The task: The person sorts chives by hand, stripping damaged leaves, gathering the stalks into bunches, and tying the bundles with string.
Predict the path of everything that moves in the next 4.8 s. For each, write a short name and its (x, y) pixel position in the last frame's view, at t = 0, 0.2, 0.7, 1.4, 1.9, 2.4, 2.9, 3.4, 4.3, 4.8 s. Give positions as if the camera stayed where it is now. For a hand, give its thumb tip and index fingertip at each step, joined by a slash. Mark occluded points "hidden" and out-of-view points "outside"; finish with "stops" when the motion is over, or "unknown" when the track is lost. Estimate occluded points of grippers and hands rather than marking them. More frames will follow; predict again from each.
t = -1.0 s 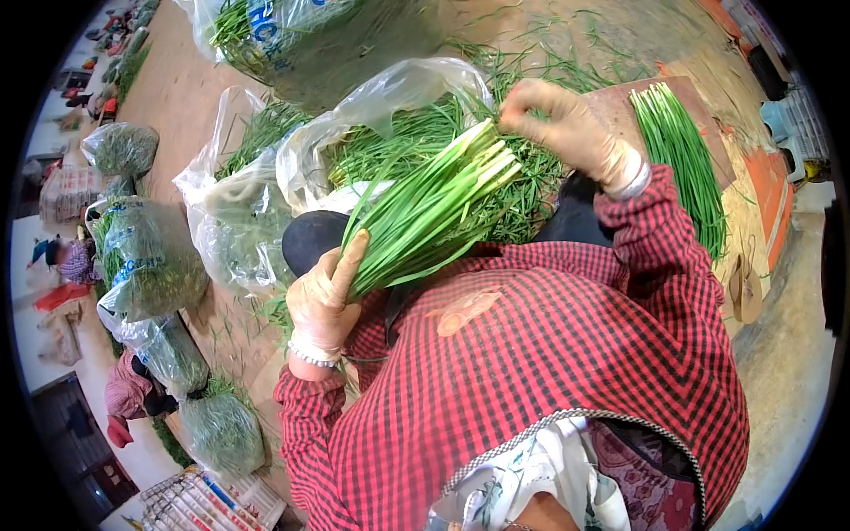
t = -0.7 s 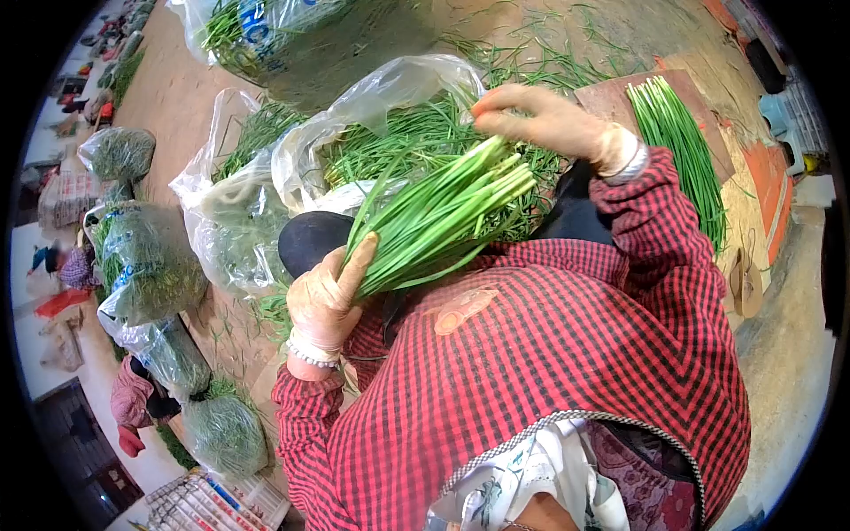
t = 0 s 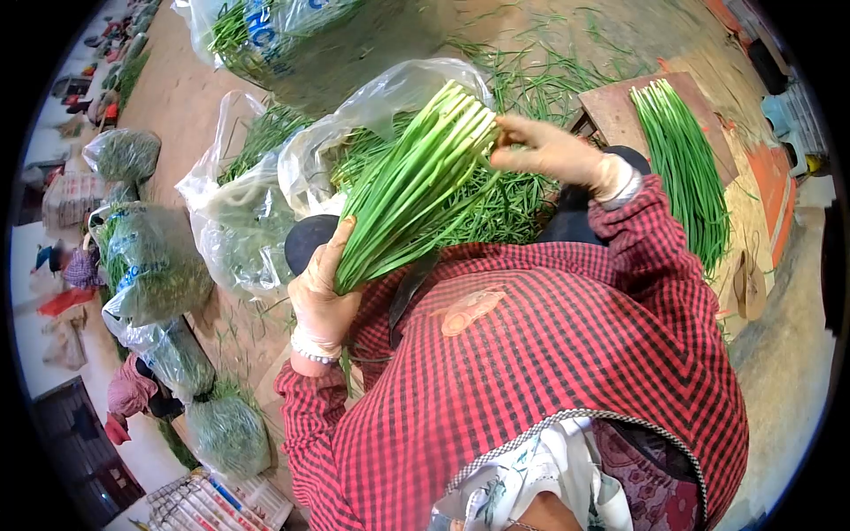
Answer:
bunch of green chives: (409, 186) (412, 188) (410, 187) (385, 136) (493, 77) (559, 95) (530, 104) (454, 150) (307, 142) (230, 154)
left hand: (351, 274)/(350, 229) (361, 276)/(355, 222) (359, 276)/(360, 216) (350, 236)/(325, 170) (469, 168)/(439, 85) (503, 153)/(506, 138) (415, 41)/(408, 19) (387, 55)/(416, 21) (160, 205)/(165, 198) (168, 277)/(167, 262)
right hand: (494, 156)/(486, 135) (492, 149)/(481, 147) (483, 165)/(478, 117) (512, 151)/(519, 112) (515, 74)/(464, 71) (553, 71)/(535, 68) (514, 121)/(493, 84) (453, 197)/(435, 173) (476, 135)/(470, 149) (557, 93)/(558, 98)

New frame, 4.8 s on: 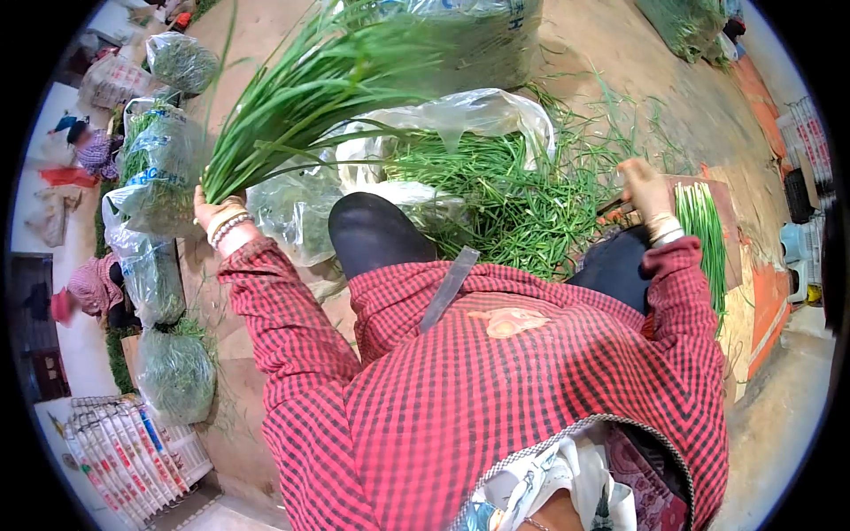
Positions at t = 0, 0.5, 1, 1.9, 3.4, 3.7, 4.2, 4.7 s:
bunch of green chives: (305, 100) (406, 132) (543, 149) (645, 195) (642, 200) (644, 207) (687, 266) (745, 266)
left hand: (192, 188)/(198, 174) (251, 158)/(268, 143) (560, 62)/(533, 43) (537, 162)/(545, 158) (590, 276)/(592, 268) (507, 194)/(513, 191) (553, 220)/(559, 221) (662, 218)/(654, 219)
right hand: (623, 167)/(621, 171) (628, 121)/(608, 120) (500, 159)/(528, 67) (719, 192)/(710, 185) (706, 183)/(698, 181) (724, 208)/(717, 199) (764, 248)/(759, 236) (743, 242)/(755, 231)

